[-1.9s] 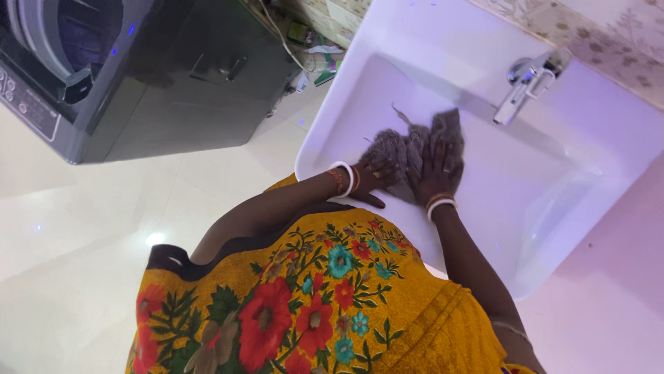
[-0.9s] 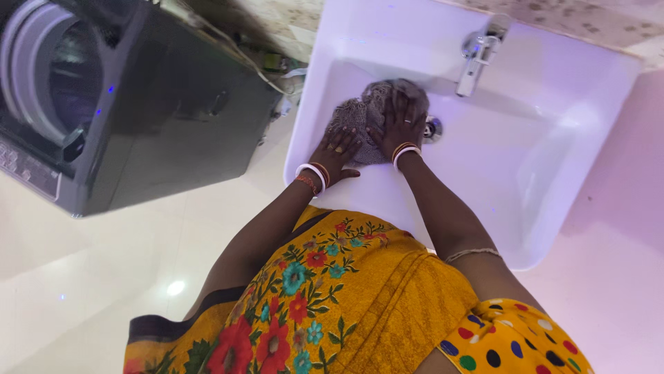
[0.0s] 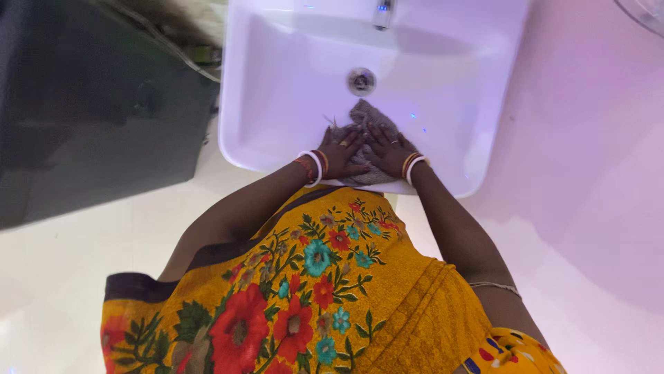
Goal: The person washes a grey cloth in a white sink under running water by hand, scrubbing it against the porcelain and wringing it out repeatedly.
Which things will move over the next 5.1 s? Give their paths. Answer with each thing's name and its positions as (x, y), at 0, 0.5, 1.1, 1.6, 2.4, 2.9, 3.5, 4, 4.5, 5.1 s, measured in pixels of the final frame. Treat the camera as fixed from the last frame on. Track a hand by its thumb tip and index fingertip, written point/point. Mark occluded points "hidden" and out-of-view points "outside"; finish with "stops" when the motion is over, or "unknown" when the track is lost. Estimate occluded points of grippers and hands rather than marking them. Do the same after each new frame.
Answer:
grey cloth: (363, 141) (401, 158) (305, 138) (435, 128) (442, 24) (482, 31) (423, 98) (323, 71) (350, 98) (353, 14)
left hand: (366, 171)/(366, 134) (381, 195)/(388, 150) (306, 171)/(301, 133) (399, 175)/(407, 147) (333, 124)/(327, 118) (332, 121)/(328, 116) (348, 145)/(347, 129) (331, 126)/(326, 99) (357, 123)/(362, 88) (342, 26)/outside
right hand: (369, 159)/(366, 134) (392, 176)/(396, 145) (308, 168)/(306, 132) (425, 146)/(452, 117) (401, 41)/outside (466, 56)/outside (411, 116)/(438, 89) (316, 109)/(325, 73) (374, 139)/(378, 114) (388, 35)/(399, 16)

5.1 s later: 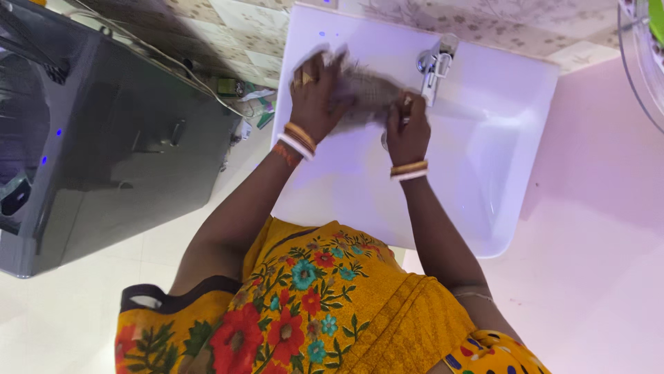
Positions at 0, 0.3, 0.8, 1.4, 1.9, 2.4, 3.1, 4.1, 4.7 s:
grey cloth: (359, 96) (351, 29) (333, 39) (364, 47) (329, 39) (263, 125) (376, 193) (334, 142) (429, 195)
left hand: (349, 105)/(336, 59) (357, 86)/(355, 32) (328, 86)/(316, 28) (361, 95)/(371, 55) (322, 78)/(315, 30) (257, 159)/(236, 137) (377, 225)/(373, 198) (336, 188)/(330, 155) (407, 238)/(420, 209)
right hand: (392, 113)/(402, 97) (356, 66)/(366, 21) (317, 75)/(320, 29) (363, 95)/(390, 47) (324, 77)/(323, 29) (254, 152)/(236, 124) (383, 226)/(383, 205) (334, 173)/(338, 145) (424, 219)/(446, 206)

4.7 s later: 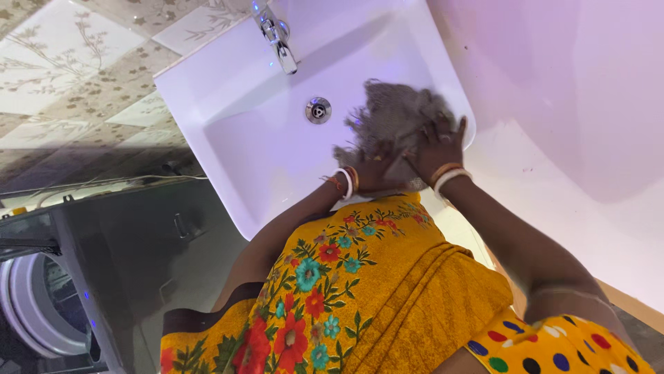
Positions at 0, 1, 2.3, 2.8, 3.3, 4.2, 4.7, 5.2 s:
grey cloth: (396, 129) (294, 130) (396, 70) (348, 48) outside (380, 143) (326, 164) (373, 152)
left hand: (401, 182)/(400, 147) (305, 180)/(290, 154) (358, 156)/(357, 144) (347, 155)/(348, 146) (347, 154)/(350, 147) (372, 155)/(370, 139) (344, 160)/(320, 136) (394, 178)/(387, 151)
right hand: (405, 155)/(421, 128) (310, 156)/(300, 124) (414, 44)/(430, 2) (348, 44)/outside (426, 2)/outside (378, 186)/(372, 172) (372, 191)/(357, 172) (412, 175)/(403, 152)

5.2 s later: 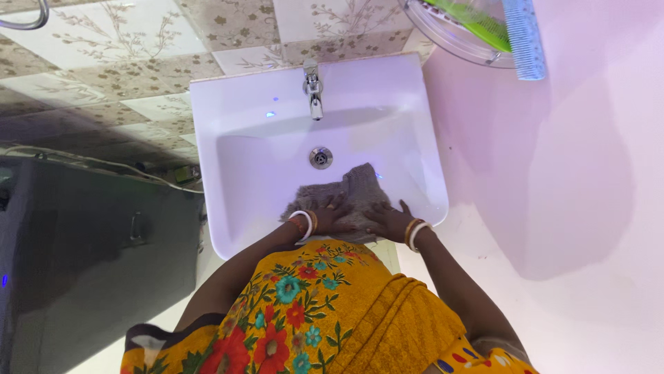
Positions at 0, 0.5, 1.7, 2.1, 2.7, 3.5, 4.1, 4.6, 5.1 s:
grey cloth: (340, 204) (248, 204) (295, 101) (258, 113) (275, 107) (242, 195) (359, 185) (389, 140) (349, 106)
left hand: (354, 231)/(352, 207) (272, 225)/(257, 207) (341, 127)/(321, 72) (297, 140)/(271, 81) (300, 135)/(291, 76) (271, 225)/(251, 193) (250, 225)/(249, 214) (264, 241)/(260, 219) unknown
right hand: (370, 232)/(366, 211) (282, 235)/(274, 212) (379, 223)/(374, 216) (375, 224)/(372, 216) (376, 223)/(373, 216) (284, 219)/(279, 200) (355, 196)/(360, 168) (392, 153)/(411, 137) (330, 115)/(325, 88)

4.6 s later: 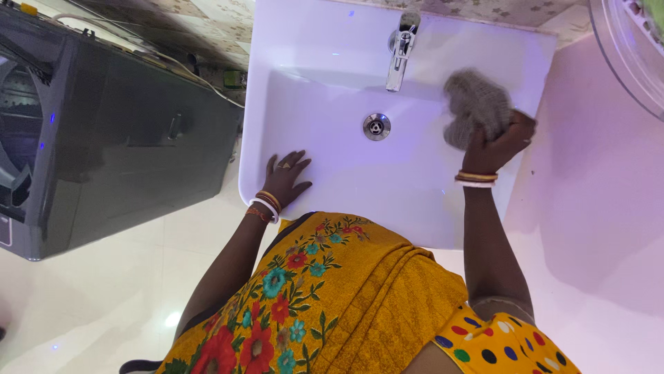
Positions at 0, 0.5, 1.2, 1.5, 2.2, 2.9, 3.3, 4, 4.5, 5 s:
grey cloth: (477, 108) (439, 55) (499, 90) (450, 77) (294, 58) (469, 103) (399, 165) (275, 177) (338, 183) (275, 180)
right hand: (476, 124)/(505, 111) (413, 62)/(416, 27) (508, 65)/(552, 54) (412, 83)/(441, 55) (289, 78)/(262, 57) (445, 109)/(479, 78) (387, 183)/(384, 150) (293, 200)/(286, 180) (349, 220)/(340, 185) (286, 220)/(275, 181)

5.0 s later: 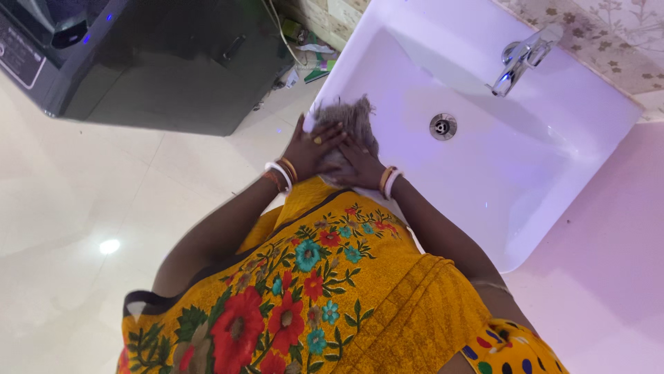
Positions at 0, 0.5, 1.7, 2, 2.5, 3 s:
grey cloth: (342, 137) (371, 75) (401, 36) (383, 73) (390, 152) (455, 200)
left hand: (339, 167)/(344, 131) (375, 95)/(376, 37) (400, 35)/outside (378, 89)/(383, 55) (385, 169)/(389, 142) (418, 198)/(424, 176)
right hand: (333, 181)/(338, 138) (418, 180)/(421, 165) (424, 185)/(422, 176) (420, 183)/(417, 173) (429, 165)/(434, 152) (445, 203)/(470, 180)

